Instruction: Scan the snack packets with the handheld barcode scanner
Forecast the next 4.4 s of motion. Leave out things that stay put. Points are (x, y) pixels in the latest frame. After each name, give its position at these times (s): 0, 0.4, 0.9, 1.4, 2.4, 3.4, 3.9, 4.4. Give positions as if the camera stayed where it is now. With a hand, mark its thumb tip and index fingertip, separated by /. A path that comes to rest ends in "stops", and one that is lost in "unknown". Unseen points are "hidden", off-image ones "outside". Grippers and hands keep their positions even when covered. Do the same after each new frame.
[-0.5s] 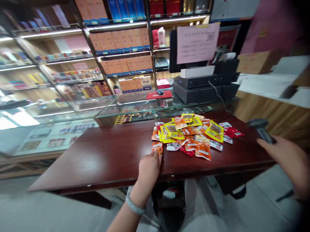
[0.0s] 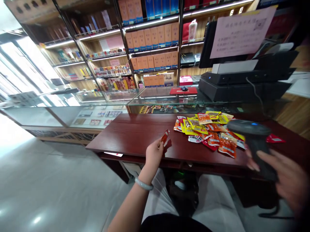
handheld barcode scanner: (253, 140) (196, 163) (176, 179) (166, 183) (168, 178) (180, 157) (212, 146) (215, 139)
orange snack packet: (165, 137) (153, 149) (150, 156) (146, 156) (146, 150) (132, 139) (126, 135) (126, 135)
yellow snack packet: (189, 127) (189, 127) (189, 127) (189, 127) (189, 127) (189, 127) (195, 121) (188, 123)
left hand: (163, 143)/(164, 140) (152, 157)/(153, 152) (147, 165)/(149, 159) (144, 164)/(145, 160) (144, 159)/(145, 155) unknown
right hand: (248, 155)/(235, 153) (196, 177)/(189, 171) (174, 198)/(170, 192) (173, 197)/(165, 196) (176, 185)/(165, 185) (189, 160)/(179, 166) (222, 150)/(206, 151) (225, 142)/(213, 151)

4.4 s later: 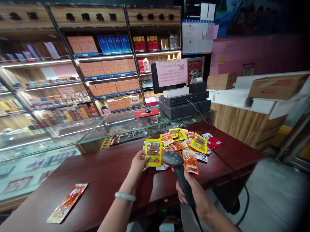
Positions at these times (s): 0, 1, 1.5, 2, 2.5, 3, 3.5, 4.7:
handheld barcode scanner: (177, 168) (143, 172) (165, 165) (171, 164) (161, 163) (143, 164) (149, 168) (160, 180)
yellow snack packet: (154, 152) (110, 170) (85, 180) stops
yellow snack packet: hidden (155, 149) (155, 149) (153, 153) (138, 159) (124, 164) (101, 172) (100, 173)
orange snack packet: hidden (161, 159) (161, 159) (161, 159) (161, 159) (161, 159) (161, 159) (133, 163)
right hand: (184, 170)/(178, 183) (150, 174)/(149, 186) (174, 168)/(170, 183) (180, 167)/(176, 186) (168, 166)/(166, 181) (150, 166)/(147, 178) (157, 170)/(153, 182) (169, 184)/(166, 197)

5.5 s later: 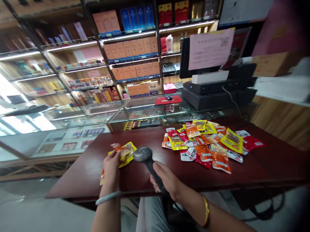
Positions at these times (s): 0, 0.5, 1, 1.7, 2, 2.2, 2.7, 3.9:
handheld barcode scanner: (146, 161) (182, 154) (201, 153) (180, 150) (176, 152) (177, 152) (194, 149) (169, 150)
orange snack packet: (128, 144) (115, 142) stops
yellow snack packet: (176, 141) (176, 141) (175, 142) (160, 147) (142, 147) (133, 148) (138, 144) (138, 144)
orange snack packet: (167, 142) (167, 142) (167, 142) (167, 142) (167, 142) (167, 142) (167, 142) (149, 142)
right hand: (155, 162)/(154, 172) (192, 157)/(187, 168) (213, 157)/(207, 172) (189, 152)/(185, 163) (185, 154)/(182, 166) (185, 154)/(182, 167) (204, 153)/(200, 167) (177, 153)/(174, 163)

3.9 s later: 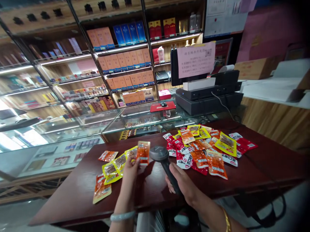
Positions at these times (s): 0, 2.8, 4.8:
handheld barcode scanner: (163, 160) (178, 145) (140, 158)
orange snack packet: (143, 153) (116, 153) (116, 153)
red and white snack packet: (169, 138) hidden (124, 154)
right hand: (170, 163)/(169, 173) (184, 146)/(181, 156) (146, 157)/(145, 165)

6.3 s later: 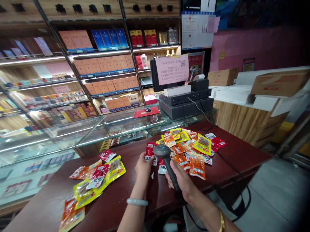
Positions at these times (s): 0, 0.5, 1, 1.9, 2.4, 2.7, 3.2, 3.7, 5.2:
handheld barcode scanner: (165, 158) (139, 167) (150, 168) (189, 167) (189, 168) (187, 169) (162, 174) (156, 178) (187, 171)
red and white snack packet: (151, 153) (128, 162) (103, 170) (111, 188) stops
red and white snack packet: (163, 167) (163, 167) (163, 167) (169, 162) (169, 163) (161, 164) (145, 169) (97, 181) (95, 194)
orange snack packet: (182, 162) (182, 162) (182, 162) (182, 162) (182, 162) (182, 162) (182, 162) (182, 162) (167, 165)
right hand: (171, 159)/(170, 169) (145, 170)/(145, 179) (155, 170)/(154, 179) (197, 172)/(195, 184) (197, 173)/(195, 185) (195, 174)/(193, 186) (171, 179)/(169, 188) (162, 182)/(163, 192) (196, 179)/(191, 187)

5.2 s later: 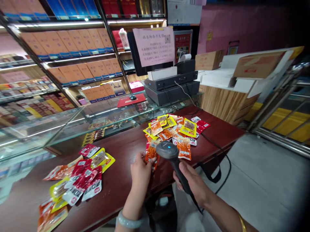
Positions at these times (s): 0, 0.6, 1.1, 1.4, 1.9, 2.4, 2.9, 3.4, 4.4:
handheld barcode scanner: (171, 157) (106, 177) (122, 165) (154, 154) (142, 152) (107, 161) (113, 152) (164, 133) (114, 158)
orange snack packet: (152, 153) (98, 176) (81, 180) stops
red and white snack packet: (150, 152) (150, 152) (150, 152) (141, 152) (128, 151) (99, 163) (91, 163) (85, 164) (85, 164)
orange snack packet: (155, 128) (155, 128) (155, 128) (155, 128) (155, 128) (155, 128) (155, 128) (155, 128) (98, 149)
left hand: (152, 158)/(145, 157) (100, 178)/(91, 181) (118, 166)/(114, 162) (148, 153)/(145, 152) (130, 155)/(124, 157) (101, 166)/(92, 171) (112, 155)/(105, 154) (153, 131)/(149, 132) (99, 152)/(99, 150)
right hand: (179, 163)/(175, 170) (112, 179)/(115, 188) (128, 167)/(128, 175) (160, 157)/(158, 165) (148, 155)/(149, 164) (111, 160)/(115, 169) (120, 150)/(120, 160) (170, 133)/(168, 143) (119, 160)/(124, 168)

